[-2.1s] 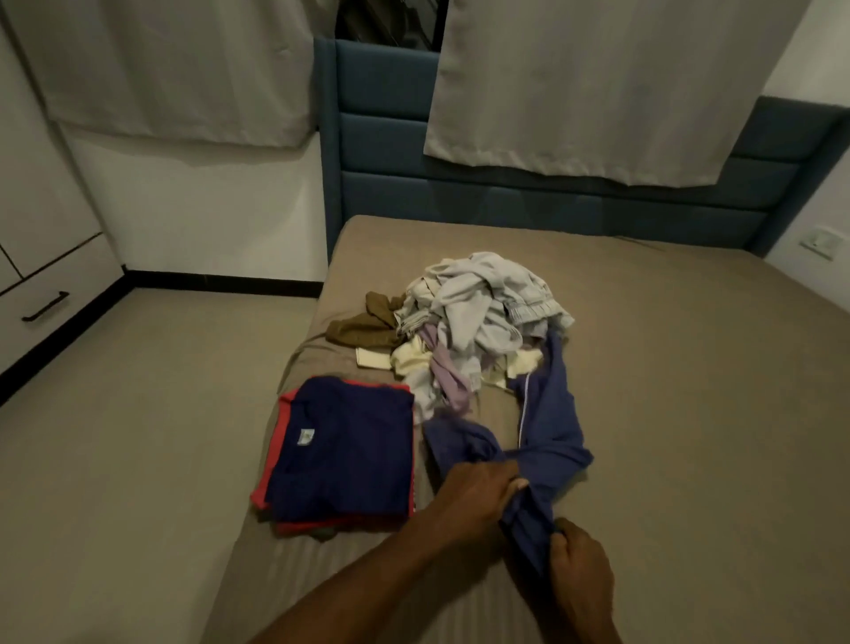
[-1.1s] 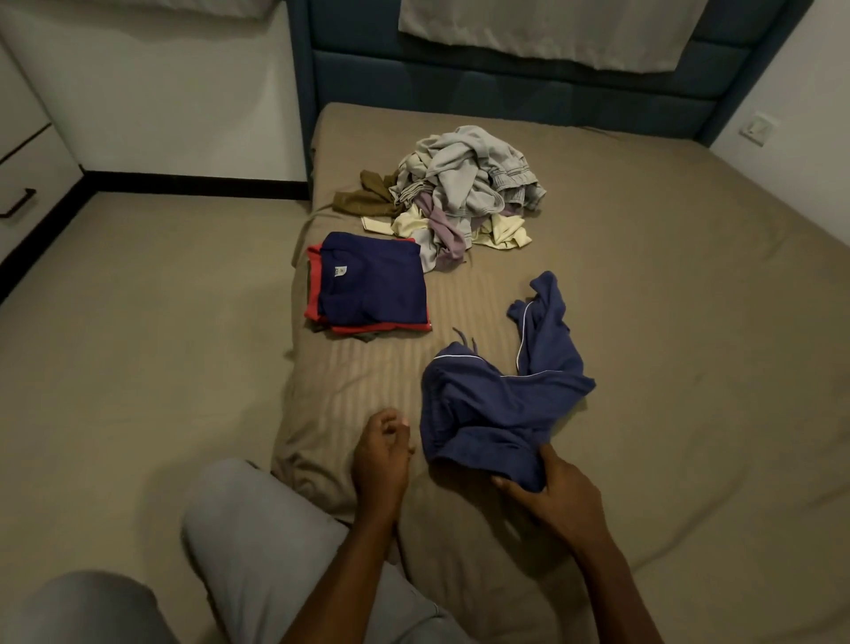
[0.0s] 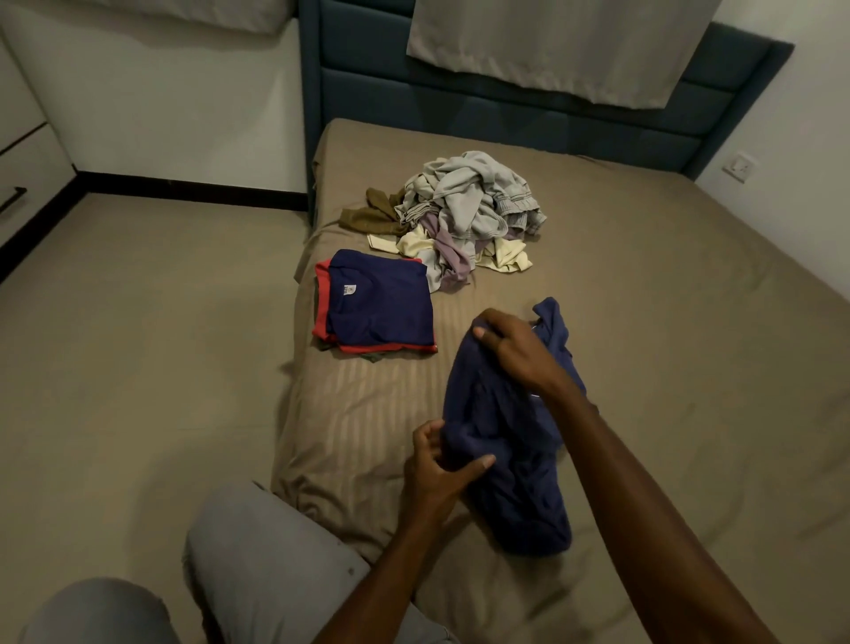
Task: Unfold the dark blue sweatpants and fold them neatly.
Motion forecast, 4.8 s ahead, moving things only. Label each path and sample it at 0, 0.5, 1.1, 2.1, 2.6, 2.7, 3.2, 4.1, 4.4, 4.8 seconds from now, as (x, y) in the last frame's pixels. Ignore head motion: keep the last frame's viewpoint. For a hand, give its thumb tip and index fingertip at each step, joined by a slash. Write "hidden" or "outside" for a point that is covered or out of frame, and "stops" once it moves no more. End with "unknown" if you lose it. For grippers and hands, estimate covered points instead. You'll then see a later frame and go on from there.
dark blue sweatpants: (511, 425) (541, 353) (502, 425) (537, 387) (624, 183) (663, 126) (615, 320) (569, 499) (574, 496) (565, 463)
left hand: (491, 465)/(450, 431) (465, 386)/(444, 363) (420, 457)/(397, 436) (437, 306)/(452, 303) (562, 60)/(572, 64) outside (497, 341)/(494, 348) (429, 621)/(409, 553) (515, 558)/(477, 546) (552, 433)/(564, 427)
right hand: (482, 326)/(478, 334) (628, 235)/(616, 230) (573, 537)/(573, 505) (660, 368)/(648, 371) (807, 105)/(814, 93) outside (773, 421)/(759, 404) outside/(659, 607) (655, 563)/(653, 524) (626, 409)/(629, 401)

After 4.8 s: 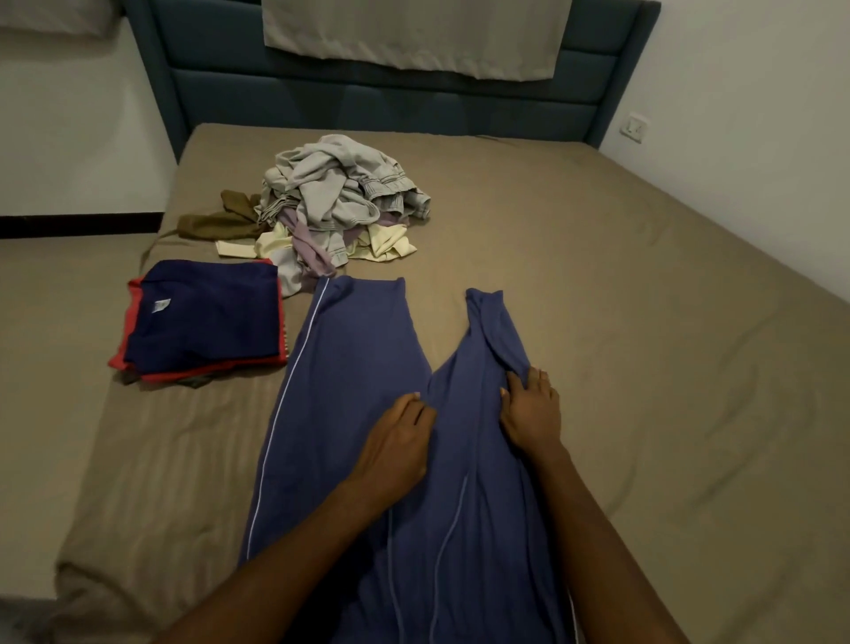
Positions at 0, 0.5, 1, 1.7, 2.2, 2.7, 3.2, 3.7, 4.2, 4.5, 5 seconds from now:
dark blue sweatpants: (438, 465) (460, 432) (450, 428) (442, 438) (416, 447) (415, 460) (412, 463) (446, 477) (489, 472) (485, 490) (427, 526)
left hand: (417, 434)/(427, 424) (482, 343)/(464, 343) (480, 307)/(465, 319) (484, 312)/(458, 307) (300, 429)/(284, 414) (290, 490)/(255, 518) (308, 525)/(288, 498) (457, 494)/(429, 418) (512, 546)/(499, 520) (449, 575)/(394, 579) (349, 632)/(331, 593)
right hand: (510, 389)/(518, 379) (532, 333)/(548, 323) (548, 315)/(545, 305) (540, 317)/(547, 309) (458, 366)/(462, 346) (265, 400)/(288, 364) (287, 400)/(303, 361) (427, 349)/(432, 311) (532, 405)/(552, 389) (552, 478)/(574, 472) (486, 596)/(505, 562)

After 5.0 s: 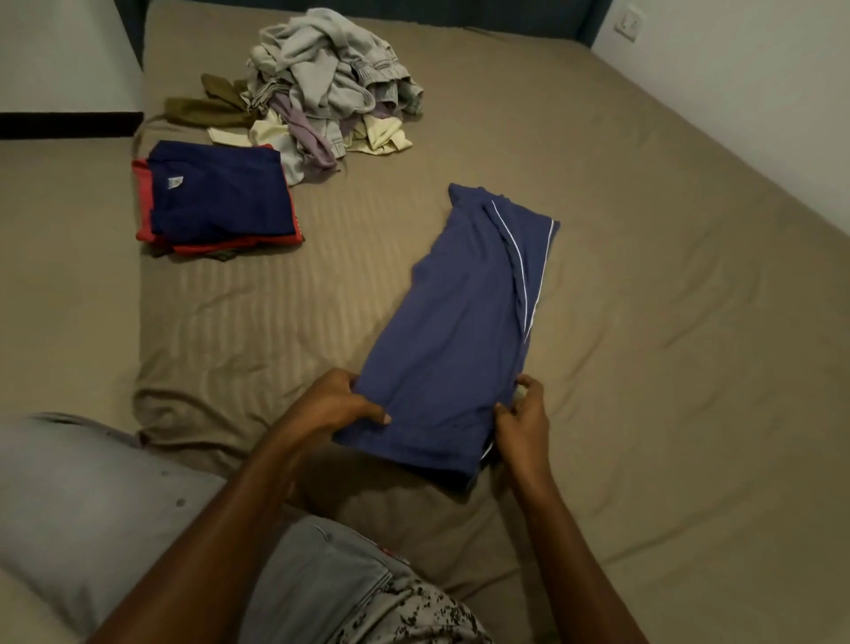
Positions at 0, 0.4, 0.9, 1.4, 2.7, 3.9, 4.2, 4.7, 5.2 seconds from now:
dark blue sweatpants: (458, 339) (455, 342) (450, 306) (461, 305) (446, 313) (446, 313) (446, 313) (441, 325) (469, 268)
left hand: (395, 428)/(374, 410) (422, 390)/(386, 372) (499, 359)/(497, 328) (512, 391)/(519, 346) (452, 356)/(444, 318) (419, 392)/(401, 324) (343, 435)/(370, 362) (345, 415)/(378, 370) (413, 290)/(402, 308)
right hand: (498, 404)/(512, 381) (484, 398)/(506, 413) (511, 248)/(521, 224) (555, 239)/(560, 243) (484, 245)/(493, 231) (517, 277)/(537, 268) (532, 382)/(520, 334) (493, 472)/(460, 419) (513, 340)/(502, 332)

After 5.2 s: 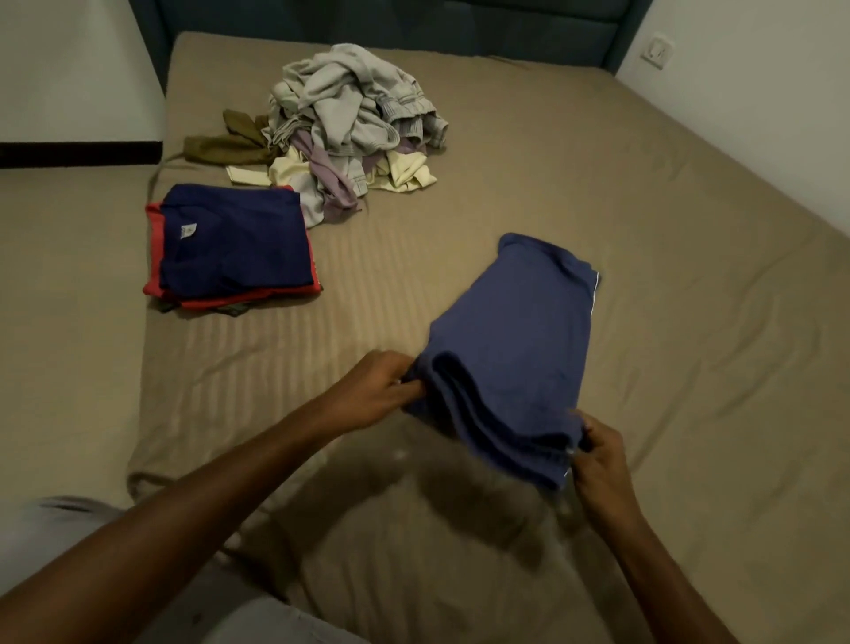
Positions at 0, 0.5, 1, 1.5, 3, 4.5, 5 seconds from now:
dark blue sweatpants: (511, 352) (521, 327) (496, 390) (491, 411) (526, 388) (519, 388) (511, 396)
left hand: (441, 364)/(427, 380) (448, 344)/(453, 346) (415, 403)/(423, 404) (437, 448)/(433, 380) (455, 290)/(458, 328) (427, 380)/(425, 382) (416, 392)/(415, 379)
right hand: (554, 420)/(542, 413) (552, 392)/(558, 379) (564, 471)/(582, 432) (555, 481)/(569, 426) (621, 356)/(601, 358) (582, 461)/(601, 450) (590, 475)/(605, 455)

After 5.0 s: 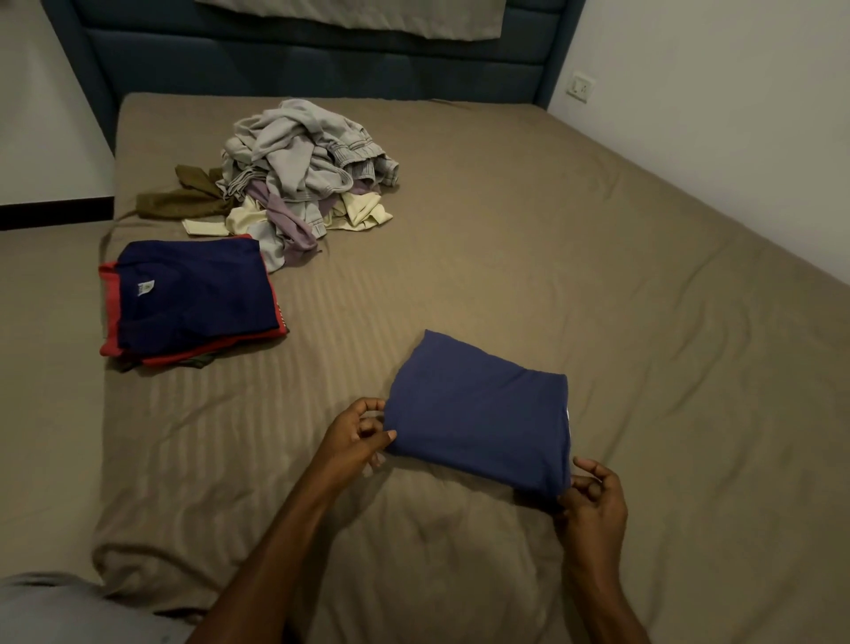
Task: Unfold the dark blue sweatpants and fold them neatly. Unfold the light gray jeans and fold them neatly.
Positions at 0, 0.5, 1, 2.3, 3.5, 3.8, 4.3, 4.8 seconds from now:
dark blue sweatpants: (481, 414) (474, 428) (479, 430) (490, 413) (242, 412) (250, 414) stops
left hand: (390, 422)/(388, 409) (442, 327)/(422, 347) (427, 328)/(410, 349) (453, 372)/(446, 383) (110, 395)/(110, 435) (186, 370)/(170, 347) (178, 380)/(143, 353) (204, 359)/(178, 352)
right hand: (563, 482)/(575, 460) (560, 367)/(558, 395) (576, 388)/(573, 411) (535, 398)/(538, 396) (295, 371)/(321, 358) (235, 366)/(259, 327) (241, 374)/(273, 332) (264, 354)/(298, 324)

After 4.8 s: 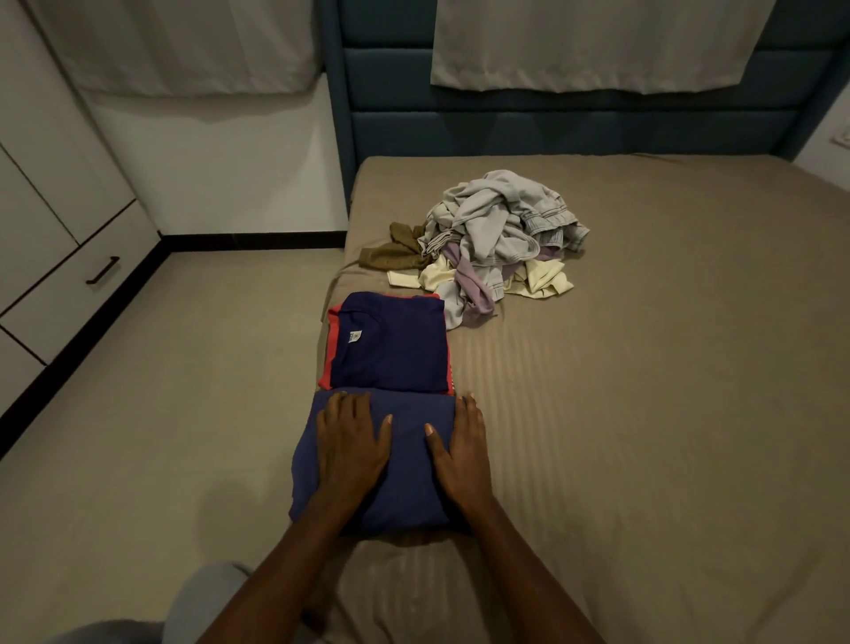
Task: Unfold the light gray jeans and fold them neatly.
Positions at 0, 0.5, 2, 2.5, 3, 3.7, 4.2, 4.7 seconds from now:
light gray jeans: (507, 218) (507, 218) (597, 421) (651, 512) (673, 572) (660, 529) (629, 550) outside
purple garment: (471, 281) (471, 281) (471, 281) (471, 281) (523, 284) stops
left hand: (388, 415)/(369, 400) (470, 273)/(457, 261) (603, 580)/(590, 570) (600, 603)/(615, 610) (530, 418)/(515, 408) (634, 410)/(589, 379) (551, 488)/(568, 491) outside
right hand: (435, 421)/(467, 395) (493, 280)/(505, 264) (672, 515)/(656, 521) (725, 507)/(702, 487) outside/(762, 585) (751, 572)/(770, 515) outside/(731, 570) outside

